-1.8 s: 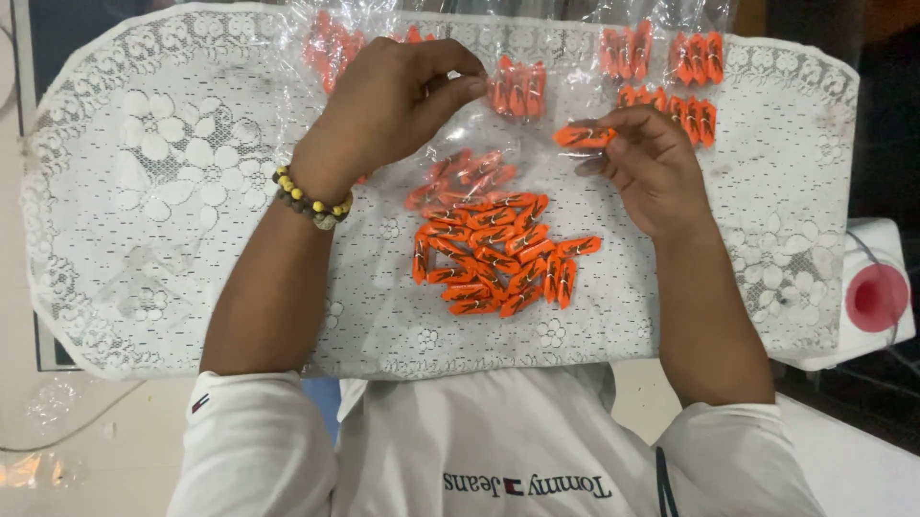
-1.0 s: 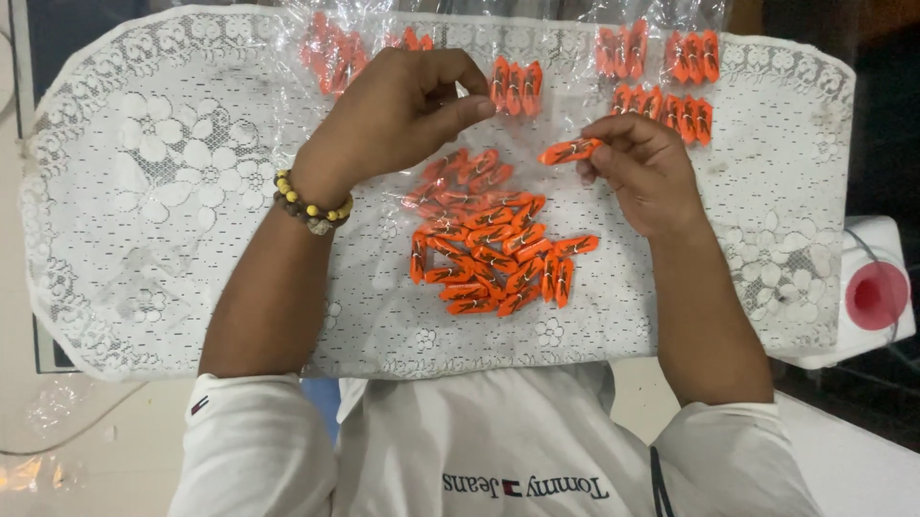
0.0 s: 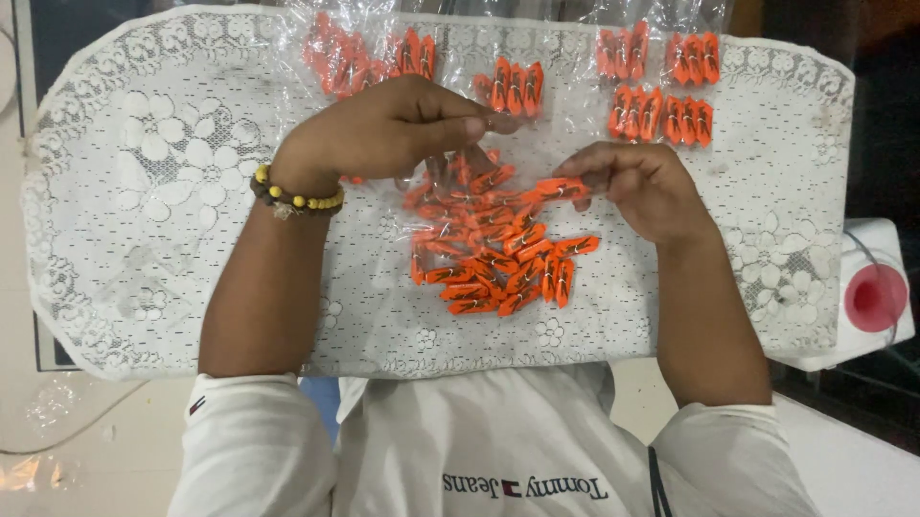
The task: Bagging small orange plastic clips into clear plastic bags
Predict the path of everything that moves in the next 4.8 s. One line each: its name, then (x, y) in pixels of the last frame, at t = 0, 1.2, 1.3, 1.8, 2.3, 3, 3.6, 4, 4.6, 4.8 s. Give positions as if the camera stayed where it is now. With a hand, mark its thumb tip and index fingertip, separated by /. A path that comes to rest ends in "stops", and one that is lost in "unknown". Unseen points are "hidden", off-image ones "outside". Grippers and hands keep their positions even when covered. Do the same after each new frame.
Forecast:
clear plastic bag: (496, 187) (550, 175) (555, 173) (562, 165) (559, 180) (569, 168) (571, 168) (576, 159) (577, 139) (582, 150)
orange plastic clip: (553, 191) (607, 184) (617, 183) (607, 159) (607, 168) (597, 173) (608, 172) (598, 186) (600, 166) (597, 191)
left hand: (483, 134)/(494, 160) (480, 96)/(590, 164) (473, 95)/(587, 162) (515, 177)/(578, 143) (511, 184)/(577, 136) (526, 189)/(575, 136) (521, 166)/(574, 127) (538, 179)/(580, 148) (533, 151)/(571, 128) (539, 165)/(572, 136)
right hand: (606, 186)/(572, 170) (653, 145)/(660, 148) (667, 140)/(677, 143) (651, 146)/(691, 79) (623, 158)/(623, 135) (612, 142)/(629, 120) (648, 125)/(642, 121) (643, 128)/(645, 121) (619, 145)/(619, 130) (612, 151)/(626, 147)

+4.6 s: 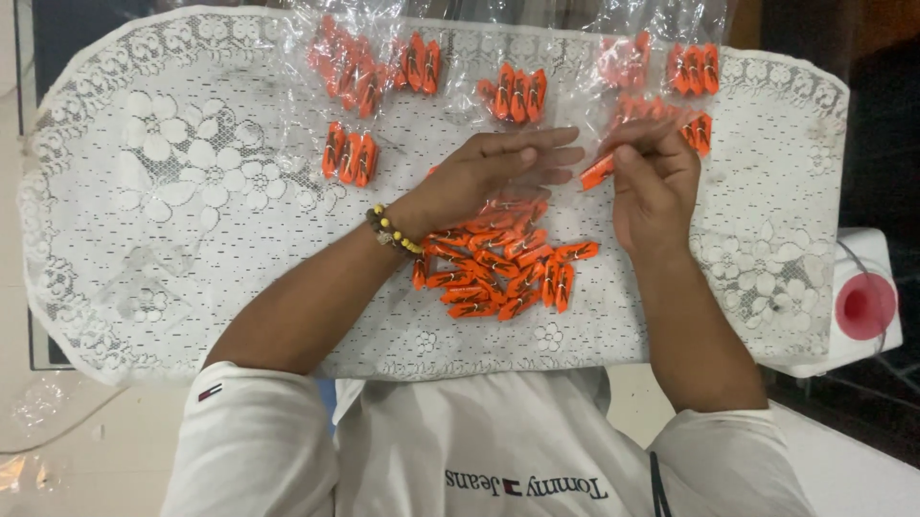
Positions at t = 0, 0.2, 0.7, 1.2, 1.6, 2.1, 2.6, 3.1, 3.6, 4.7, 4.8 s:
clear plastic bag: (578, 144) (582, 155) (588, 117) (590, 117) (584, 117) (585, 118) (598, 109) (603, 114) (597, 114) (635, 124) (643, 114)
orange plastic clip: (599, 171) (597, 195) (587, 166) (588, 177) (578, 171) (571, 186) (577, 188) (573, 186) (566, 190) (557, 175) (554, 167)
left hand: (534, 155)/(572, 133) (540, 168)/(573, 140) (532, 152)/(564, 118) (532, 146)/(568, 141) (513, 134)/(557, 138) (514, 137)/(559, 144) (528, 160)/(564, 117) (538, 158)/(573, 141) (522, 134)/(567, 125) (550, 173)/(557, 131) (554, 179)/(559, 119)
right hand: (619, 150)/(619, 136) (612, 156)/(626, 152) (609, 151)/(608, 141) (609, 154)/(631, 107) (598, 162)/(620, 106) (594, 166)/(611, 116) (592, 157)/(641, 99) (583, 167)/(604, 125) (576, 165)/(605, 119) (579, 161)/(594, 149) (579, 159)/(593, 146)

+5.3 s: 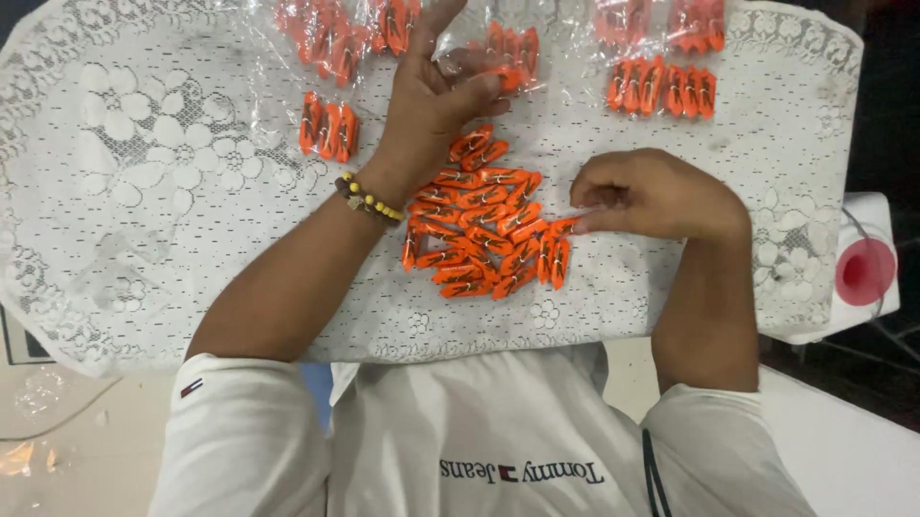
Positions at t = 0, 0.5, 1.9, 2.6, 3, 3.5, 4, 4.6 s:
clear plastic bag: (589, 43) (598, 55) (607, 57) (583, 89) (583, 93) (580, 89) (569, 88) (600, 84)
orange plastic clip: (496, 80) (495, 96) (491, 99) (481, 114) (496, 127) (491, 113) (483, 116) (509, 122)
orange plastic clip: (568, 227) (692, 150) (723, 60) (635, 119) (616, 126) (603, 117) (580, 118) (602, 116)
left hand: (500, 87)/(463, 5) (505, 99)/(469, 3) (504, 100)/(472, 1) (494, 122)/outside (490, 128)/(487, 19) (484, 109)/(477, 31) (475, 111)/(475, 24) (501, 122)/(496, 48)
right hand: (576, 231)/(577, 211) (691, 136)/(707, 104) (741, 62)/(752, 37) (649, 110)/(647, 87) (638, 98)/(635, 111) (598, 164)/(627, 102) (597, 180)/(602, 92) (662, 99)/(663, 96)

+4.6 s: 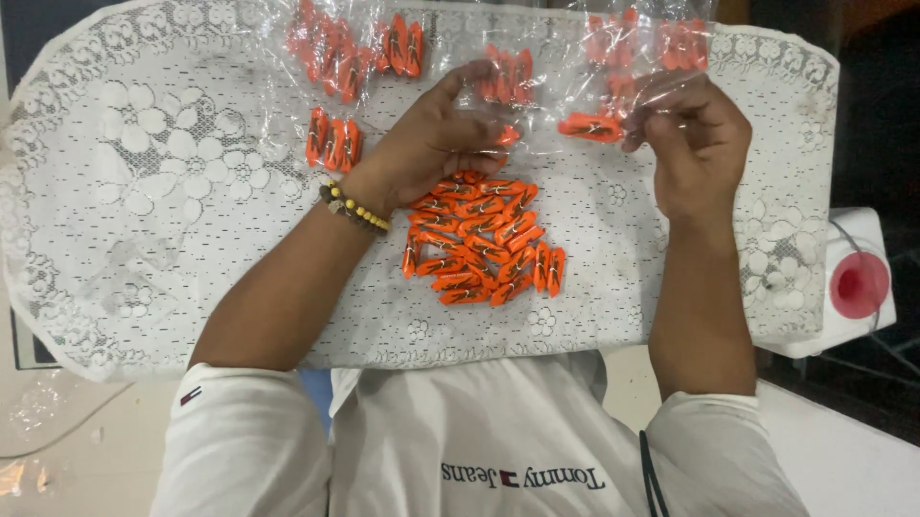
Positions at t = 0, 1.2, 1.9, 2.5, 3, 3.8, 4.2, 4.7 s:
clear plastic bag: (589, 101) (617, 88) (619, 98) (596, 92) (590, 93) (545, 84) (523, 68) (543, 77)
orange plastic clip: (505, 136) (525, 145) (529, 156) (565, 148) (555, 159) (530, 136) (497, 102) (510, 114)
orange plastic clip: (591, 128) (577, 125) (548, 130) (555, 135) (543, 148) (532, 118) (483, 86) (494, 102)
left hand: (497, 136)/(492, 68) (516, 144)/(515, 107) (518, 145)/(528, 93) (521, 133)/(530, 106) (531, 144)/(534, 131) (507, 123)/(510, 110) (469, 85)/(478, 56) (484, 99)/(492, 75)
right hand: (648, 114)/(649, 111) (661, 110)/(717, 63) (688, 113)/(777, 47) (610, 127)/(615, 117) (571, 146)/(573, 124) (569, 143)/(568, 119) (537, 187)/(530, 176) (523, 200)/(526, 191)

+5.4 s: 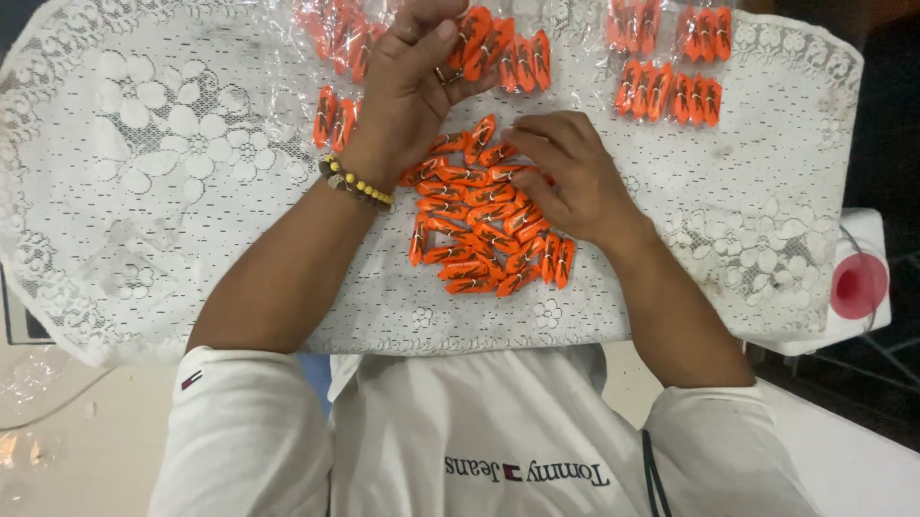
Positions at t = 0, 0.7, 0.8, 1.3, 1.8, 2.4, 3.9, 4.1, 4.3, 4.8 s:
clear plastic bag: (517, 29) (533, 35) (539, 35) (591, 53) (606, 68) (600, 70) stops
orange plastic clip: (490, 49) (496, 59) (499, 61) (503, 100) (501, 120) (489, 121) (489, 121) (492, 121) (493, 123) (496, 131)
orange plastic clip: (471, 37) (477, 47) (480, 48) (493, 81) (500, 99) (489, 101) (493, 101) (494, 102) (498, 103) (501, 111)
orange plastic clip: (480, 138) (530, 135) (545, 137) (693, 90) (767, 68) (731, 78) (740, 74) (742, 78) (744, 80) (715, 114)
left hand: (452, 31)/(459, 12) (463, 42)/(470, 18) (465, 43)/(472, 19) (483, 62)/(496, 41) (493, 78)/(508, 58) (484, 78)/(503, 53) (484, 77)/(504, 53) (489, 75)/(505, 54) (490, 77)/(506, 63) (496, 85)/(510, 87)
right hand: (512, 174)/(504, 136) (536, 143)/(543, 147) (547, 137)/(558, 146) (694, 97)/(723, 68) (775, 73)/(787, 76) (741, 83)/(757, 85) (746, 78)/(761, 59) (749, 85)/(765, 62) (747, 85)/(762, 68) (752, 81)/(716, 87)

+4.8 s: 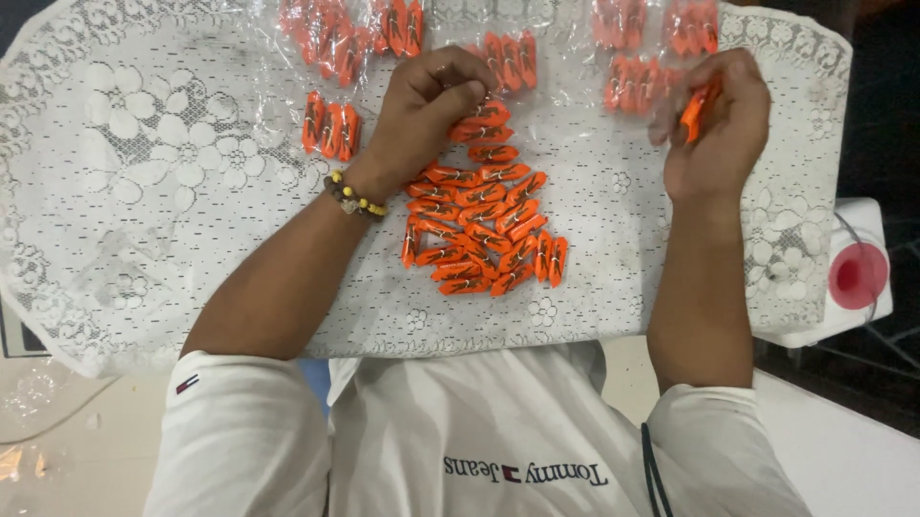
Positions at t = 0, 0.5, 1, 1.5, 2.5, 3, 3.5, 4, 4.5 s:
clear plastic bag: (582, 75) (579, 82) (583, 121) (573, 96) (569, 69) (569, 70) (569, 68) (568, 67) (560, 70)
orange plastic clip: (482, 132) (478, 115) (461, 133) (465, 122) (463, 113) (467, 125) (461, 116) stops
orange plastic clip: (486, 112) (480, 97) (464, 112) (465, 100) (461, 95) (468, 106) (463, 98) stops
orange plastic clip: (699, 109) (681, 145) (667, 167) (705, 107) (695, 77) (703, 62) (705, 63) (698, 74) (670, 120)
left hand: (480, 86)/(493, 87) (469, 61)/(495, 62) (475, 68)/(494, 74) (458, 56)/(481, 60) (448, 48)/(471, 45) (458, 56)/(485, 56) (450, 50)/(476, 48) stops
right hand: (734, 75)/(699, 82) (675, 90)/(692, 120) (718, 119)/(682, 154) (715, 90)/(713, 83) (703, 62)/(717, 55) (710, 58)/(720, 48) (720, 63)/(727, 46) (715, 77)/(714, 57) (673, 116)/(653, 94)

